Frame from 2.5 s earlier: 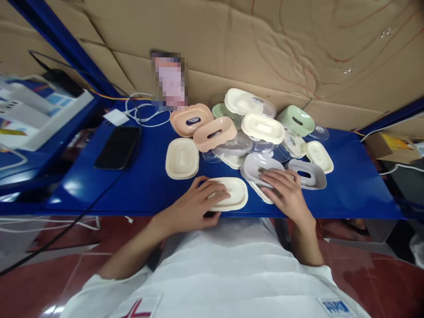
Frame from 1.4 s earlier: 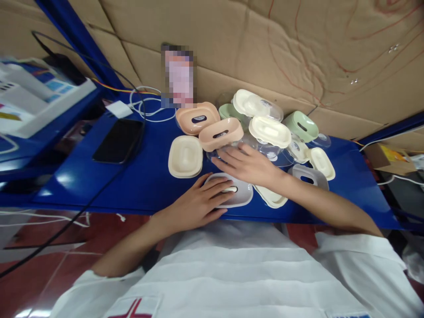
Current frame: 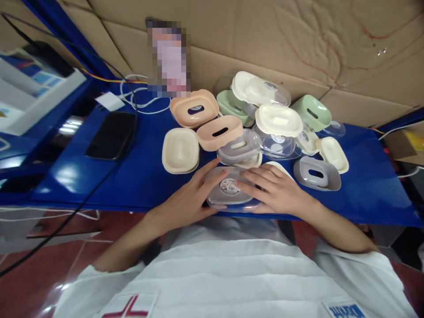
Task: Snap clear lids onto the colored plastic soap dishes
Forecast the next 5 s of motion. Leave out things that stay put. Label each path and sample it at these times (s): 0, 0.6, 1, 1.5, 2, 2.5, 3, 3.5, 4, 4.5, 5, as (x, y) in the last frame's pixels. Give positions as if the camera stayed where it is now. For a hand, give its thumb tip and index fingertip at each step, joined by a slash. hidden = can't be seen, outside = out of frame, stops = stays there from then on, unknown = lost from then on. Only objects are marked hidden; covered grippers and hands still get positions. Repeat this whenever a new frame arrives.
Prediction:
gray slotted soap dish: (231, 189) (230, 191) (228, 190) (337, 149) (368, 172) (370, 171) (378, 166) (383, 160) stops
clear lid with sticker: (231, 185) (230, 187) (228, 187) (337, 147) (369, 170) (370, 170) (379, 164) (384, 159) stops
cream soap dish base: (181, 150) (181, 150) (181, 150) (181, 147) (184, 148) (193, 158) (175, 158) (216, 187) (227, 175) (217, 169) (206, 172)
cream soap dish base: (278, 173) (278, 173) (278, 173) (278, 173) (278, 173) (278, 173) (278, 173) (278, 173) (271, 194) (264, 180) (264, 180)
gray slotted soap dish: (317, 174) (317, 174) (317, 174) (317, 174) (317, 174) (317, 174) (317, 174) (317, 174) (317, 174) (317, 174) (325, 183)
left hand: (223, 205)/(231, 170) (228, 220)/(235, 174) (227, 210)/(236, 174) (208, 178)/(206, 155) (211, 179)/(210, 164) (208, 180)/(211, 175) (186, 174)/(194, 169) (200, 208)/(214, 213) (213, 189)/(218, 186) (217, 194)/(226, 184) (213, 185)/(218, 178)
right hand: (243, 209)/(234, 186) (240, 214)/(226, 189) (240, 212)/(225, 190) (319, 175)/(356, 149) (353, 174)/(384, 167) (348, 176)/(380, 170) (368, 167)/(390, 164) (325, 179)/(322, 168) (283, 213)/(274, 208) (269, 163)/(268, 144) (322, 201)/(321, 193)

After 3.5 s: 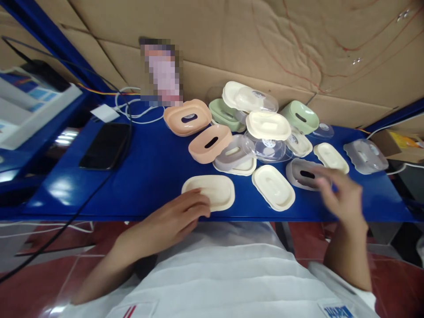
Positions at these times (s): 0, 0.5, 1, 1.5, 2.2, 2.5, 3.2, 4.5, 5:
cream soap dish base: (209, 193) (219, 180) (209, 175) (198, 178) (181, 179) stops
cream soap dish base: (273, 187) (263, 197) (256, 183) (256, 183) (239, 195) (238, 195) (236, 204) (237, 196) (238, 198)
gray slotted soap dish: (307, 174) (307, 174) (307, 174) (316, 184) (293, 178) (281, 179) (236, 190) stops
clear lid with sticker: (268, 148) (268, 148) (266, 150) (261, 151) (261, 151) (261, 151) (261, 151) (264, 159) (236, 185)
left hand: (194, 214)/(208, 218) (207, 195)/(212, 192) (211, 200)/(219, 189) (207, 190)/(211, 184) (221, 212)/(233, 208) (220, 210)/(230, 209) (217, 204)/(227, 190) (219, 207)/(224, 203) (219, 206)/(223, 189)
right hand: (315, 180)/(311, 169) (277, 215)/(268, 210) (261, 167)/(259, 149) (314, 201)/(313, 194) (296, 197)/(330, 174) (288, 197)/(297, 178) (237, 213)/(228, 200) (261, 181)/(266, 157) (257, 204)/(252, 185)

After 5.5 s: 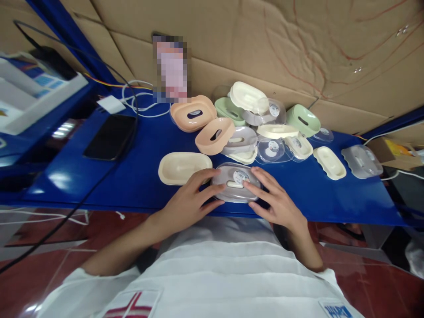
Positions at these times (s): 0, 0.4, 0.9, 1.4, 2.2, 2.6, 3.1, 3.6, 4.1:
cream soap dish base: (185, 168) (185, 168) (184, 168) (211, 180) (223, 181) (223, 178) (224, 183) (226, 184) (228, 180)
gray slotted soap dish: (236, 185) (234, 185) (264, 180) (368, 200) (371, 195) stops
clear lid with sticker: (236, 181) (235, 181) (265, 176) (369, 198) (373, 193) stops
gray slotted soap dish: (240, 141) (240, 141) (240, 141) (240, 141) (240, 141) (241, 139) (226, 166) (226, 170) (228, 176)
left hand: (222, 199)/(225, 188) (221, 199)/(221, 191) (217, 189)/(219, 180) (220, 205)/(229, 203) (216, 193)/(223, 190) (214, 192)/(223, 190) (213, 188)/(223, 172) (215, 189)/(224, 180) (216, 191)/(224, 184)
right hand: (252, 202)/(244, 183) (250, 203)/(241, 185) (271, 199)/(275, 178) (349, 201)/(382, 197) (270, 164)/(266, 148) (241, 154)/(235, 142) (229, 182)/(221, 178) (241, 192)/(231, 185) (256, 179)/(246, 169)

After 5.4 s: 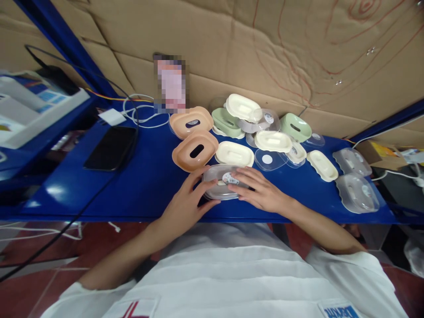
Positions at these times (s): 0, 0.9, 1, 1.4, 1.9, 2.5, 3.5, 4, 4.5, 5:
gray slotted soap dish: (224, 184) (226, 185) (227, 187) (224, 198) (307, 173) (382, 201) (386, 196) stops
clear lid with sticker: (225, 180) (228, 183) (229, 185) (226, 196) (308, 170) (383, 199) (388, 194) stops
cream soap dish base: (273, 141) (273, 141) (273, 141) (273, 141) (273, 141) (273, 141) (265, 153) (234, 183) (228, 174) (229, 193)
peach slotted soap dish: (195, 151) (195, 151) (195, 151) (195, 151) (195, 151) (195, 151) (195, 151) (198, 164) (232, 198) (229, 185)
left hand: (217, 197)/(218, 183) (216, 198)/(220, 180) (218, 203)/(221, 183) (209, 213)/(215, 193) (215, 216)/(225, 190) (217, 217)/(227, 198) (216, 215)/(227, 198) (197, 185)/(202, 179) (200, 196)/(212, 182) (220, 204)/(232, 192)
right hand: (240, 197)/(227, 188) (280, 164)/(274, 153) (286, 160)/(280, 153) (249, 198)/(242, 177) (298, 193)/(317, 166) (386, 203)/(388, 197) (262, 167)/(255, 161) (239, 204)/(228, 197) (245, 203)/(233, 208) (238, 204)/(230, 189)

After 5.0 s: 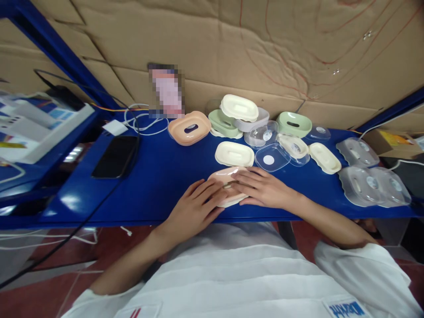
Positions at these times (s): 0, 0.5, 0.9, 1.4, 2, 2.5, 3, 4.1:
peach slotted soap dish: (229, 185) (226, 181) (227, 181) (227, 182) (225, 181) (187, 162) (171, 157) (171, 157)
clear lid with sticker: (272, 158) (271, 159) (261, 158) (229, 178) (226, 177) (186, 158) (170, 154) (170, 154)
cream soap dish base: (235, 155) (235, 155) (235, 155) (235, 155) (235, 155) (235, 150) (219, 171) (223, 184)
left hand: (221, 205)/(231, 192) (218, 201)/(225, 193) (219, 203)/(225, 189) (216, 198)/(223, 181) (216, 196)/(218, 179) (182, 176)/(175, 156) (209, 193)/(218, 175) (211, 201)/(220, 197)
right hand: (239, 203)/(230, 189) (260, 170)/(266, 163) (283, 169)/(279, 167) (255, 176)/(255, 175) (244, 192)/(234, 174) (249, 175)/(244, 166) (249, 178)/(238, 169) (252, 122)/(252, 122)

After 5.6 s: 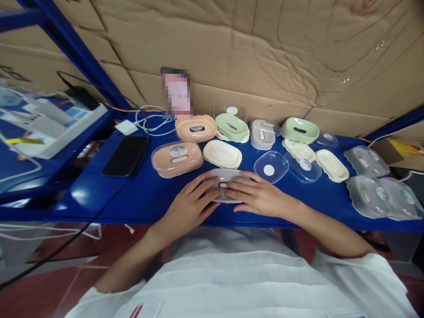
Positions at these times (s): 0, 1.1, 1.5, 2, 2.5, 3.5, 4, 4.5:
gray slotted soap dish: (225, 185) (226, 181) (226, 182) (224, 183) (222, 183) (222, 182) (221, 185) (201, 188)
clear lid with sticker: (271, 167) (257, 159) (235, 162) (225, 178) (223, 179) (223, 177) (221, 181) (202, 184)
left hand: (215, 201)/(223, 191) (216, 201)/(222, 188) (214, 198)/(220, 176) (213, 196)/(218, 177) (213, 197)/(221, 181) (211, 196)/(219, 183) (215, 198)/(215, 185) (199, 201)/(194, 185)
right hand: (233, 209)/(221, 192) (265, 171)/(260, 148) (256, 167)/(249, 155) (243, 187)/(239, 176) (237, 199)/(225, 179) (237, 195)/(223, 183) (233, 203)/(219, 189) (238, 188)/(229, 166)

